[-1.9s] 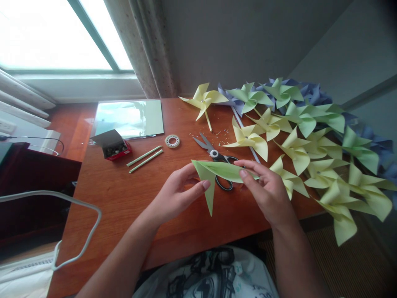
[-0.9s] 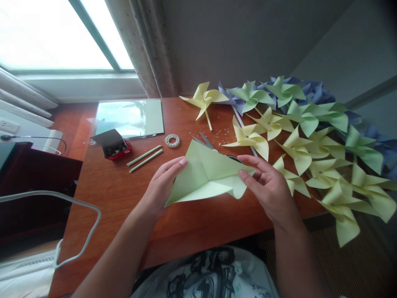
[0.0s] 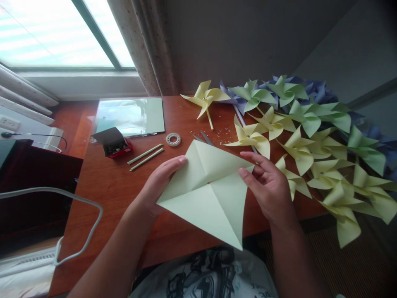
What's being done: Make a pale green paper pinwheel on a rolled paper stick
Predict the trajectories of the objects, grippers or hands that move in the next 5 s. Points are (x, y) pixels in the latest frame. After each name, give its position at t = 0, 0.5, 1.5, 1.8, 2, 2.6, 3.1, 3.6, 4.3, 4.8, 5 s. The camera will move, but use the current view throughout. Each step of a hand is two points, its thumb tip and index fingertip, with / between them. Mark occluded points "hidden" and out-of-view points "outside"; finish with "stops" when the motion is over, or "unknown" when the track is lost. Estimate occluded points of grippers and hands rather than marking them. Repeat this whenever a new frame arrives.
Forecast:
pale green paper square: (208, 184) (216, 175) (213, 170) (214, 167) (214, 167) (216, 159) (213, 155) (209, 154) (217, 160) (203, 148) (180, 136)
left hand: (190, 157)/(196, 161) (199, 173)/(203, 166) (193, 165)/(195, 162) (194, 165)/(192, 162) (194, 165)/(189, 162) (187, 158)/(188, 161) (209, 179)/(207, 183) (209, 184)/(203, 189) (206, 180)/(211, 177) (197, 174)/(197, 176) (186, 158)/(182, 171)
right hand: (239, 170)/(240, 155) (250, 161)/(248, 156) (247, 158)/(246, 159) (249, 157)/(249, 157) (249, 157)/(249, 158) (254, 155)/(253, 156) (251, 153)/(249, 155) (242, 149)/(241, 149) (236, 143)/(236, 138) (234, 143)/(229, 141) (225, 168)/(225, 161)

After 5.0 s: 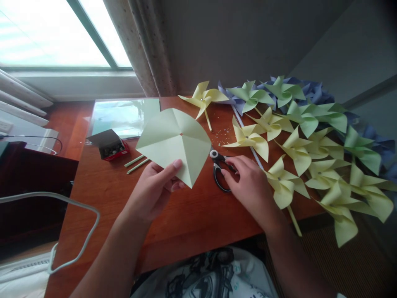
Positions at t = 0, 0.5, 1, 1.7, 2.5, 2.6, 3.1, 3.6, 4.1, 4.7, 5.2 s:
pale green paper square: (179, 139) (173, 140) (156, 134) (157, 137) (166, 141) (168, 142) stops
black and white scissors: (215, 156) (214, 158) (216, 176) (225, 197) (221, 199) (221, 199) (217, 196) stops
left hand: (184, 161)/(181, 174) (191, 168)/(190, 169) (178, 159)/(180, 164) (182, 158)/(182, 162) (190, 162)/(189, 167) (193, 164)/(192, 169) (197, 166)/(194, 172) stops
right hand: (225, 170)/(224, 163) (223, 176)/(227, 171) (225, 206)/(221, 198) (223, 238)/(220, 225) (233, 229)/(227, 221) (232, 227)/(226, 220) (229, 225)/(224, 219) stops

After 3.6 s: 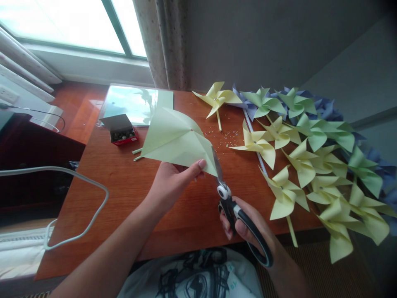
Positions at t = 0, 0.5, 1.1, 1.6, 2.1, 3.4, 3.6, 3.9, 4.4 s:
pale green paper square: (184, 136) (184, 135) (185, 135) (186, 134) (186, 134) (196, 144) stops
right hand: (236, 222)/(224, 217) (234, 221)/(225, 218) (232, 223)/(226, 218) (232, 224)/(226, 218) (228, 225)/(229, 220) (230, 216)/(223, 216) (229, 218)/(225, 217) stops

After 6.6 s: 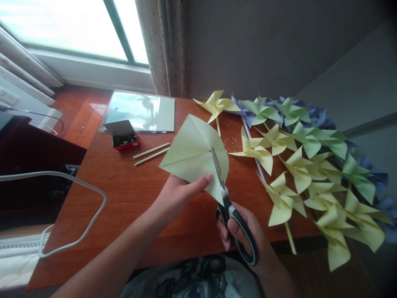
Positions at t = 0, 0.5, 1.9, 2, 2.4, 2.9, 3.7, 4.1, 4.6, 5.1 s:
pale green paper square: (202, 153) (202, 154) (221, 172) (225, 163) (225, 148) (199, 144) stops
black and white scissors: (225, 193) (224, 194) (272, 162) (275, 159) (271, 157) (244, 173) (222, 205) (221, 202) stops
right hand: (228, 220)/(223, 223) (226, 222)/(223, 223) (245, 186)/(249, 182) (246, 182)/(253, 178) (239, 174)/(246, 175) (234, 199)/(235, 198) (228, 235)/(223, 229) (227, 232)/(222, 227) (225, 230)/(222, 226) (224, 229)/(222, 225)

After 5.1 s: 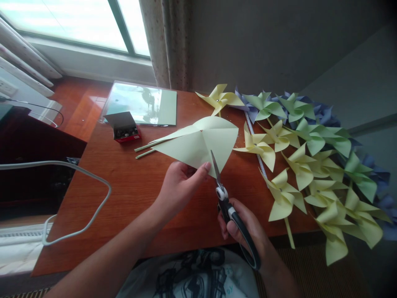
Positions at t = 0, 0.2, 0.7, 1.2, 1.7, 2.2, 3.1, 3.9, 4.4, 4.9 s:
pale green paper square: (200, 139) (200, 138) (200, 138) (199, 137) (199, 140) (201, 144) (206, 150) (206, 150) (208, 152) (210, 152)
left hand: (213, 164)/(210, 174) (214, 164)/(210, 175) (213, 164)/(209, 176) (213, 164)/(209, 174) (210, 162)/(207, 173) (207, 161)/(205, 166) (215, 166)/(214, 166) (215, 167)/(214, 166) (208, 163)/(208, 155) (211, 163)/(211, 159)

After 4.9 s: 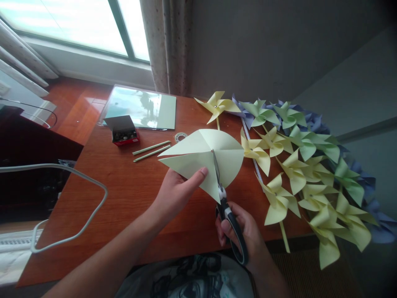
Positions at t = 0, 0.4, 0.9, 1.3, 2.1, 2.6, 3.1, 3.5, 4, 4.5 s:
pale green paper square: (208, 156) (209, 156) (187, 148) (222, 182) (212, 165) (206, 155) (200, 154) (200, 154) (209, 155) (198, 140)
black and white scissors: (222, 195) (222, 195) (218, 205) (279, 172) (259, 172) (248, 173) (225, 181) (230, 178) (257, 164) (244, 177)
left hand: (209, 167)/(209, 163) (209, 168)/(210, 164) (186, 153)/(186, 145) (205, 178)/(209, 172) (184, 153)/(215, 156) (206, 162)/(204, 147) (205, 162)/(199, 155) (201, 162)/(198, 155) (217, 173)/(216, 171) (205, 163)/(203, 167)
right hand: (220, 223)/(220, 220) (219, 224)/(221, 221) (223, 241)/(219, 225) (279, 196)/(263, 192) unknown

